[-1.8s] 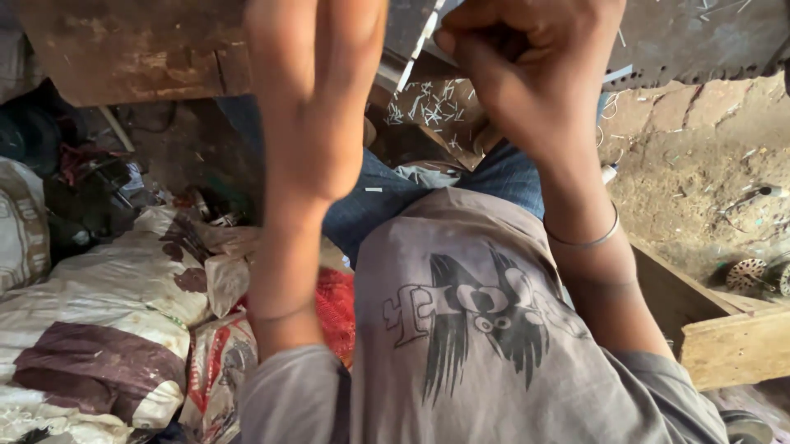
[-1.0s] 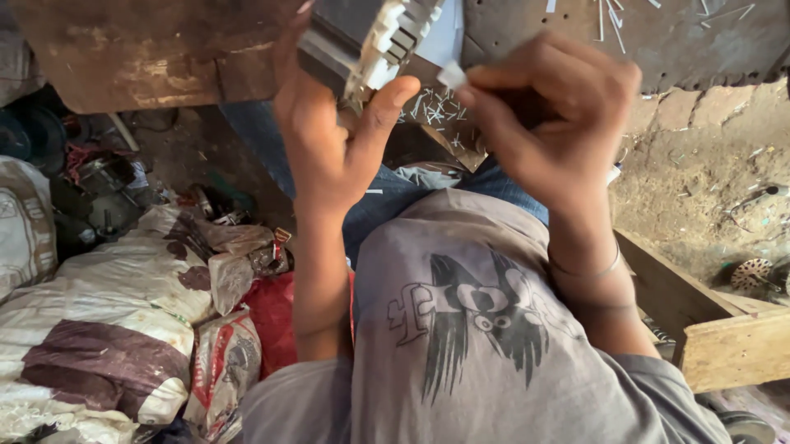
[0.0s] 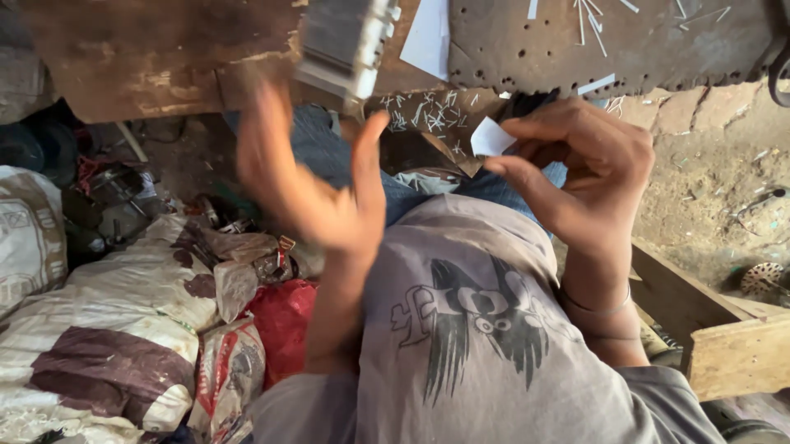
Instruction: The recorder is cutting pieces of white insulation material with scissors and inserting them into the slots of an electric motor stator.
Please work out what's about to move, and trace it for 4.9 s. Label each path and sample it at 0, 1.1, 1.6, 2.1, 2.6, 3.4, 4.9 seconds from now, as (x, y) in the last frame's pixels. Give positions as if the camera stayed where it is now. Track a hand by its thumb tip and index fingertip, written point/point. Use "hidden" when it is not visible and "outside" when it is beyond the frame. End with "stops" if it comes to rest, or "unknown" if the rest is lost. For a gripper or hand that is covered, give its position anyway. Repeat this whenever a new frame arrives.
large black scissors: (783, 55) (667, 144) (546, 175) (543, 169) (541, 176) (767, 48) (725, 92)
white insulation piece: (490, 138) (555, 56) (558, 51) (566, 55) (563, 53) (575, 144) (412, 39)
left hand: (374, 114)/(293, 113) (538, 71)/(535, 76) (542, 64)/(537, 73) (548, 66)/(543, 76) (551, 62)/(544, 68) (559, 155)/(559, 139) (380, 91)/(289, 37)
right hand: (491, 155)/(513, 132) (573, 182)/(595, 164) (524, 251)/(588, 161) (510, 243)/(585, 164) (501, 232)/(579, 158) (743, 133)/(736, 113) (455, 33)/(450, 25)

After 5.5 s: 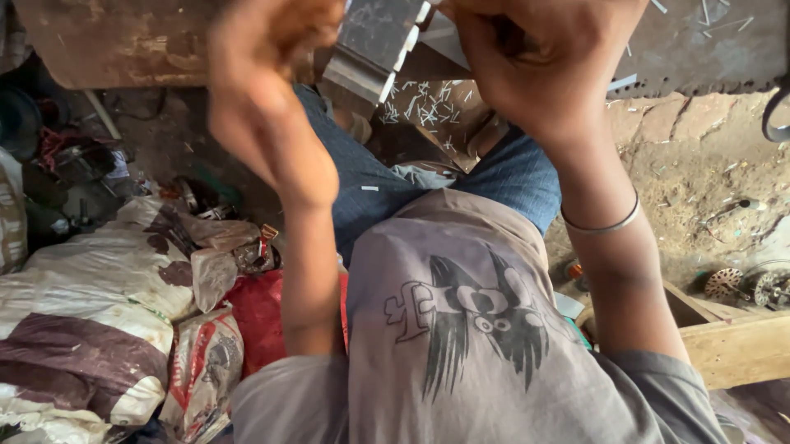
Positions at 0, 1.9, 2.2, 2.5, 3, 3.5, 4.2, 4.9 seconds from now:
large black scissors: (779, 105) (779, 105) (779, 90) (779, 80) (629, 186) (583, 202) (588, 197) (576, 207)
white insulation piece: hidden hidden hidden hidden (650, 6) (641, 54) (619, 32) (615, 73)
left hand: (281, 95)/(281, 2) outside (244, 108)/(233, 107) (569, 9)/outside outside (631, 51)/(655, 22) (616, 25)/(601, 7) (601, 80)/(625, 55)
right hand: outside/(466, 13) (550, 16)/(563, 11) unknown

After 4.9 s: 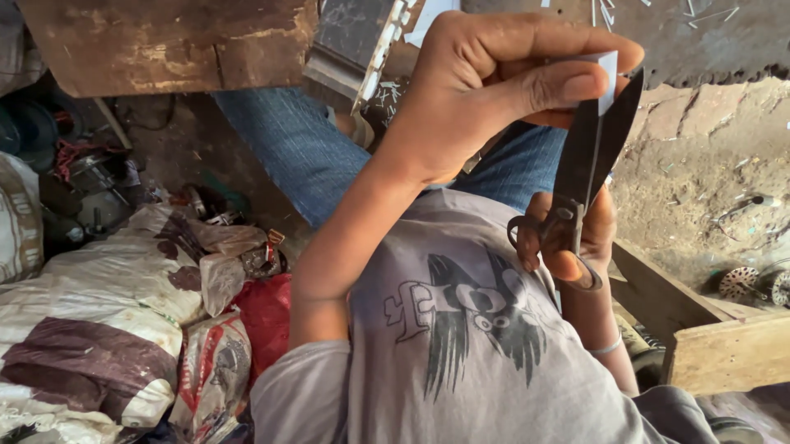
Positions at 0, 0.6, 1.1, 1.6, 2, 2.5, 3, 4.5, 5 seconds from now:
large black scissors: (568, 210) (563, 199) (770, 52) (773, 72) (773, 72) (773, 72) (773, 72) (773, 72) (787, 70)
white insulation piece: (597, 76) (597, 67) (562, 66) (592, 129) (526, 156) (425, 74) (391, 58) hidden hidden
left hand: (584, 84)/(607, 58) (582, 69)/(604, 45) (546, 84)/(552, 59) (559, 175)/(575, 156) (547, 172)/(520, 159) (347, 170)/(315, 141) (362, 128)/(336, 40) (401, 53)/(323, 37) (558, 67)/(606, 28)
right hand: (569, 272)/(582, 159) (539, 255)/(569, 154) (726, 134)/(763, 103) (604, 138)/(611, 126) (541, 166)/(546, 159) (429, 86)/(456, 69) (410, 52)/(421, 53) unknown

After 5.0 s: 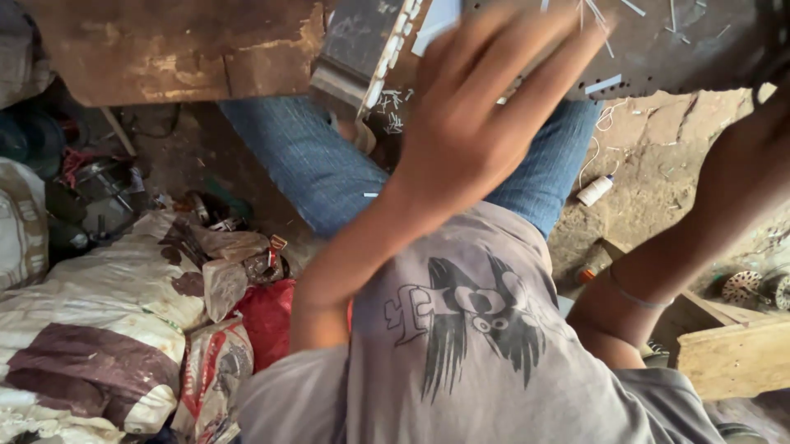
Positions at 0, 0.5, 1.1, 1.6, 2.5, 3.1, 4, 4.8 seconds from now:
large black scissors: (773, 62) (687, 149) (580, 193) (577, 177) (579, 199) (586, 184) (560, 160) (559, 155)
white insulation piece: hidden hidden (635, 45) (632, 48) (625, 50) (594, 18) (598, 29) (599, 26)
left hand: (550, 64)/(595, 25) outside/(618, 10) (613, 45)/(638, 21) (620, 47)/(642, 28) (605, 69)/(626, 36) (574, 39)/(594, 17) (577, 58)/(579, 56) (588, 44)/(581, 56)
right hand: (786, 108)/(772, 79) (606, 169)/(630, 165) (584, 264)/(623, 166) (524, 231)/(590, 135) (570, 261)/(602, 159) (544, 237)/(609, 146) (535, 228)/(601, 134) (516, 219)/(600, 136)

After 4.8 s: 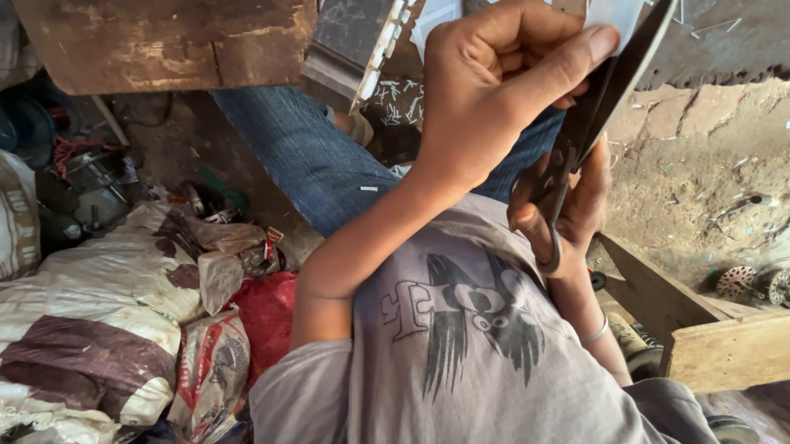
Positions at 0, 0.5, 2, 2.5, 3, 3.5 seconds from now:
large black scissors: (565, 155) (564, 151) (750, 63) stops
white insulation piece: (612, 20) (616, 18) hidden hidden (392, 75) (391, 73)
left hand: (600, 39)/(591, 51) (600, 34)/(586, 57) (543, 184)/(540, 161) (472, 153)/(486, 138) (356, 123)/(320, 52) (352, 124)/(321, 53)
right hand: (517, 220)/(605, 135) (514, 202)/(600, 131) (562, 156)/(560, 153) (489, 154)/(508, 134) (409, 75)/(410, 59) (395, 81)/(431, 70)

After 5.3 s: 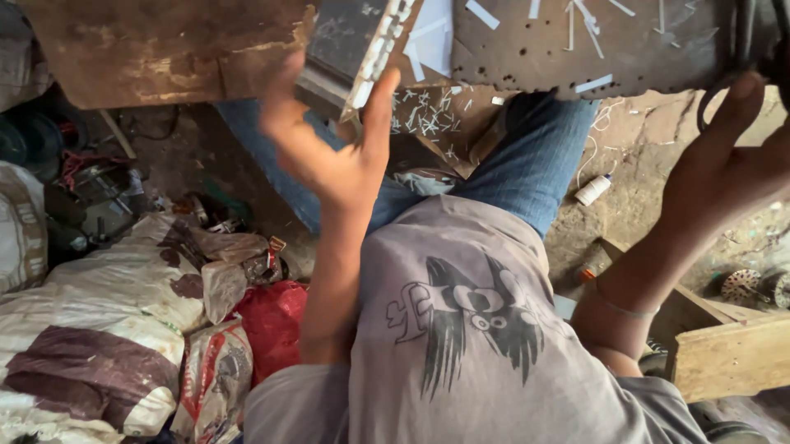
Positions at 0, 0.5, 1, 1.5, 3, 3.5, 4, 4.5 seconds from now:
large black scissors: hidden (708, 102) (624, 180) (573, 197) (566, 191) (590, 150) (555, 161) (553, 166)
white insulation piece: hidden hidden hidden (629, 42) (625, 55) (579, 10) (587, 36) (581, 35)

